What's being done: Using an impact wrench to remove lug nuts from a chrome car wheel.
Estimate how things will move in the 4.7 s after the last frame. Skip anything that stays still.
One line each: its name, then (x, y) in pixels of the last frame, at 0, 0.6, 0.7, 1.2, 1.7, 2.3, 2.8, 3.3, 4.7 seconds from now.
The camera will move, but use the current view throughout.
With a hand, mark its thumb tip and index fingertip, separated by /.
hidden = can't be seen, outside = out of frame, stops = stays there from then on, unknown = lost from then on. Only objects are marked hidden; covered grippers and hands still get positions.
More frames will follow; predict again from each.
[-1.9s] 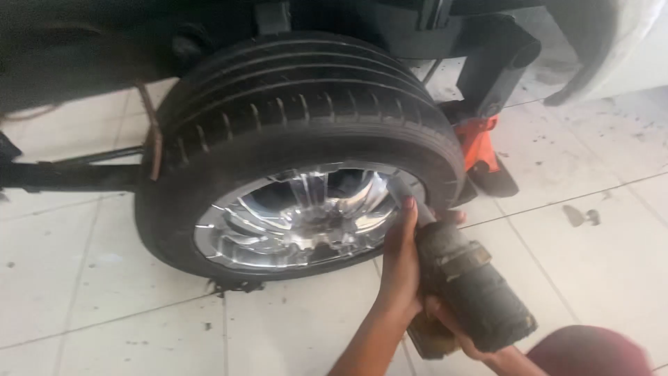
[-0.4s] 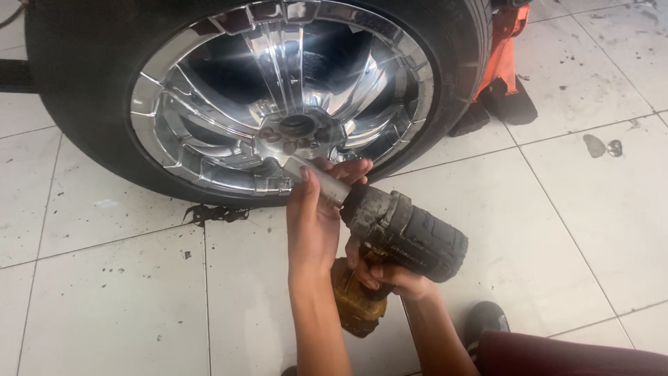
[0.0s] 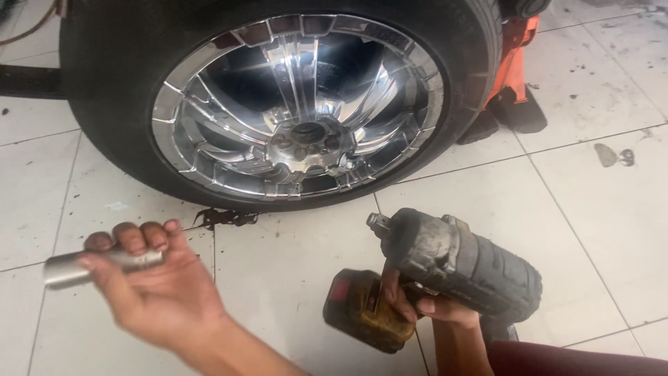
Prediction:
cordless impact wrench: (454, 269) (443, 273) (444, 275) (410, 240) (400, 237) (409, 260) (414, 260) (388, 292) (363, 302)
long silver socket: (102, 265) (166, 252) (202, 237) (339, 223) (309, 233) (314, 243) (297, 235) (277, 215) (276, 218)
left hand: (114, 258)/(133, 245) (158, 250)/(180, 238) (225, 236)/(230, 231) (376, 238)/(368, 227) (358, 245)/(350, 199) (364, 257)/(359, 204) (331, 248)/(338, 188) (242, 205)/(252, 185) (266, 200)/(257, 180)
right hand: (412, 305)/(391, 275) (417, 312)/(379, 260) (417, 309)/(384, 248) (389, 257)/(365, 239) (377, 261)/(361, 242) (365, 275)/(402, 197) (371, 282)/(371, 248) (341, 312)/(366, 237) (352, 288)/(354, 241)

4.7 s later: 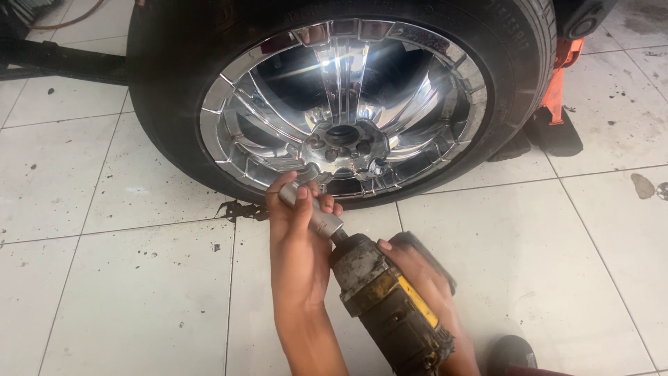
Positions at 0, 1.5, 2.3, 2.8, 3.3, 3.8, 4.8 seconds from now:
cordless impact wrench: (391, 303) (414, 289) (427, 249) (458, 273) (402, 318) (381, 311) (381, 305)
long silver socket: (311, 210) (323, 219) (382, 241) (432, 275) (300, 284) (295, 261) (298, 249)
left hand: (304, 191)/(294, 171) (295, 174)/(301, 198) (289, 203)/(377, 154) (419, 241)/(465, 214) (260, 227)/(319, 208) (241, 205)/(253, 205) (256, 197)/(274, 207)
right hand: (380, 288)/(387, 241) (372, 303)/(393, 242) (414, 288)/(385, 245) (428, 300)/(404, 255) (369, 347)/(367, 273) (353, 332)/(354, 273) (354, 325)/(356, 270)

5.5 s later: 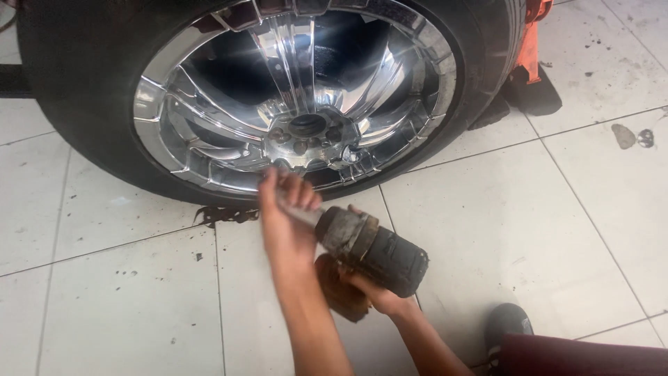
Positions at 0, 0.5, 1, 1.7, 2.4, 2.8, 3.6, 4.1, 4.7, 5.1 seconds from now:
cordless impact wrench: (371, 251) (374, 215) (345, 197) (357, 189) (363, 186) (358, 189) (369, 191) stops
long silver socket: (296, 208) (326, 151) (330, 136) (330, 133) (338, 124) (332, 128) (346, 126) (349, 127) (351, 130) (353, 132)
left hand: (271, 172)/(285, 180) (293, 127)/(328, 127) (319, 131)/(355, 136) (325, 160)/(325, 145) (340, 157)/(326, 145) (337, 162)/(334, 148) (342, 160)/(338, 152) (346, 162)/(326, 148) (341, 157)/(328, 146) (345, 160)/(334, 149)
right hand: (345, 274)/(355, 222) (347, 232)/(350, 215) (330, 201)/(352, 167) (343, 186)/(365, 152) (349, 189)/(366, 164) (335, 191)/(365, 155) (345, 207)/(363, 185) (342, 206)/(360, 187) (336, 212)/(358, 190) (340, 208)/(355, 189)

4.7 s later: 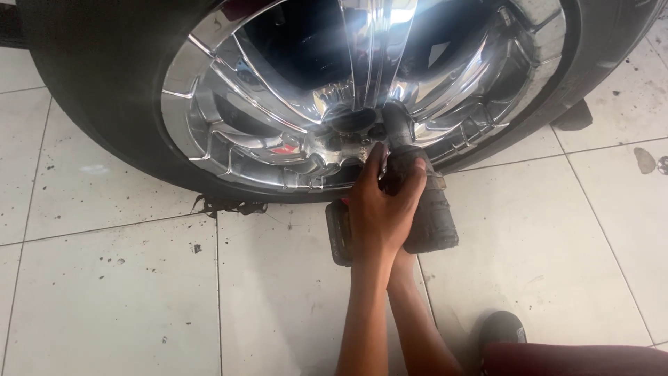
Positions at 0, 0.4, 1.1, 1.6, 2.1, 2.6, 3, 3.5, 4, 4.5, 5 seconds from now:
cordless impact wrench: (424, 204) (426, 205) (415, 211) (419, 209) (416, 213) (415, 216) (413, 214) (412, 214) (412, 237) (418, 236) (401, 233)
long silver socket: (398, 125) (399, 129) (394, 138) (396, 135) (394, 137) (391, 140) (389, 140) (388, 140) (389, 155) (392, 157) (373, 166)
left hand: (421, 164)/(388, 145) (420, 167)/(391, 148) (377, 139)/(389, 132) (388, 143)/(393, 138) (390, 143)/(395, 141) (387, 135)/(396, 137) (386, 136)/(397, 140) (381, 136)/(398, 140) (390, 152)/(402, 164) (386, 156)/(398, 161) (370, 168)/(383, 178)
right hand: (373, 218)/(395, 194) (378, 214)/(391, 192) (384, 213)/(422, 178) (384, 212)/(436, 169) (382, 220)/(434, 177) (376, 219)/(426, 178) (383, 208)/(428, 171) (386, 210)/(427, 172) (384, 226)/(426, 196) (440, 202)/(404, 194) (376, 227)/(413, 194)

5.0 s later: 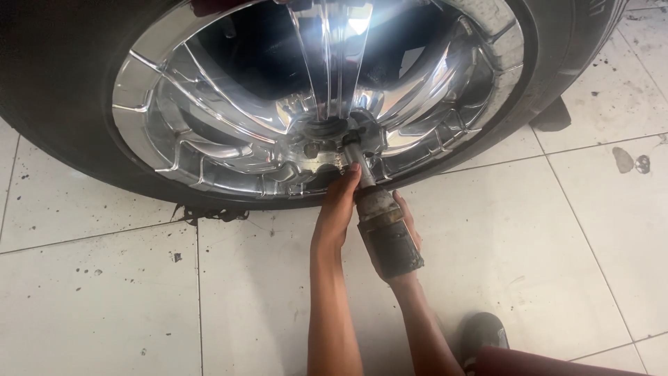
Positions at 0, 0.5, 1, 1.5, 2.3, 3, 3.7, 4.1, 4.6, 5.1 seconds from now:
left hand: (355, 166)/(369, 176) (353, 160)/(370, 176) (356, 159)/(367, 176) (353, 159)/(366, 171) (360, 161)/(369, 176) (361, 160)/(374, 167) (365, 156)/(372, 166) (359, 156)/(372, 162) (357, 156)/(375, 161) (360, 159)/(378, 166)
right hand: (363, 226)/(399, 193) (354, 227)/(384, 190) (357, 231)/(393, 194) (364, 221)/(394, 184) (354, 229)/(393, 191) (365, 223)/(397, 185) (356, 230)/(392, 195) (362, 230)/(392, 191) (358, 222)/(395, 190) (367, 218)/(399, 186)

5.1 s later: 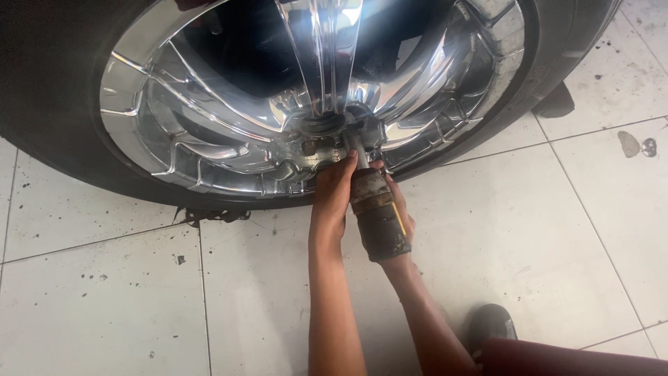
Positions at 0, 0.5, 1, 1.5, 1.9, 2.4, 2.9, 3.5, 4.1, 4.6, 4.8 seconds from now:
cordless impact wrench: (379, 214) (376, 218) (379, 218) (379, 220) (381, 219) (391, 226) (405, 260) (396, 255) (423, 240) (418, 224) (397, 215)
long silver socket: (356, 149) (352, 150) (355, 150) (353, 151) (353, 152) (358, 156) (337, 213) (317, 233) (339, 183) (366, 165) (352, 153)
left hand: (350, 150)/(369, 156) (355, 151)/(367, 161) (358, 152)/(369, 164) (358, 152)/(368, 161) (350, 156)/(364, 167) (362, 156)/(374, 164) (317, 194)/(328, 182) (249, 218)/(276, 207) (339, 274)/(331, 260) (286, 210)/(290, 193) (299, 166)/(290, 153)
right hand: (360, 209)/(391, 176) (358, 215)/(386, 177) (358, 219)/(389, 177) (361, 221)/(389, 178) (359, 215)/(390, 177) (370, 220)/(397, 184) (382, 274)/(391, 219) (388, 279)/(380, 241) (393, 258)/(402, 223) (386, 238)/(419, 181) (366, 230)/(403, 173)

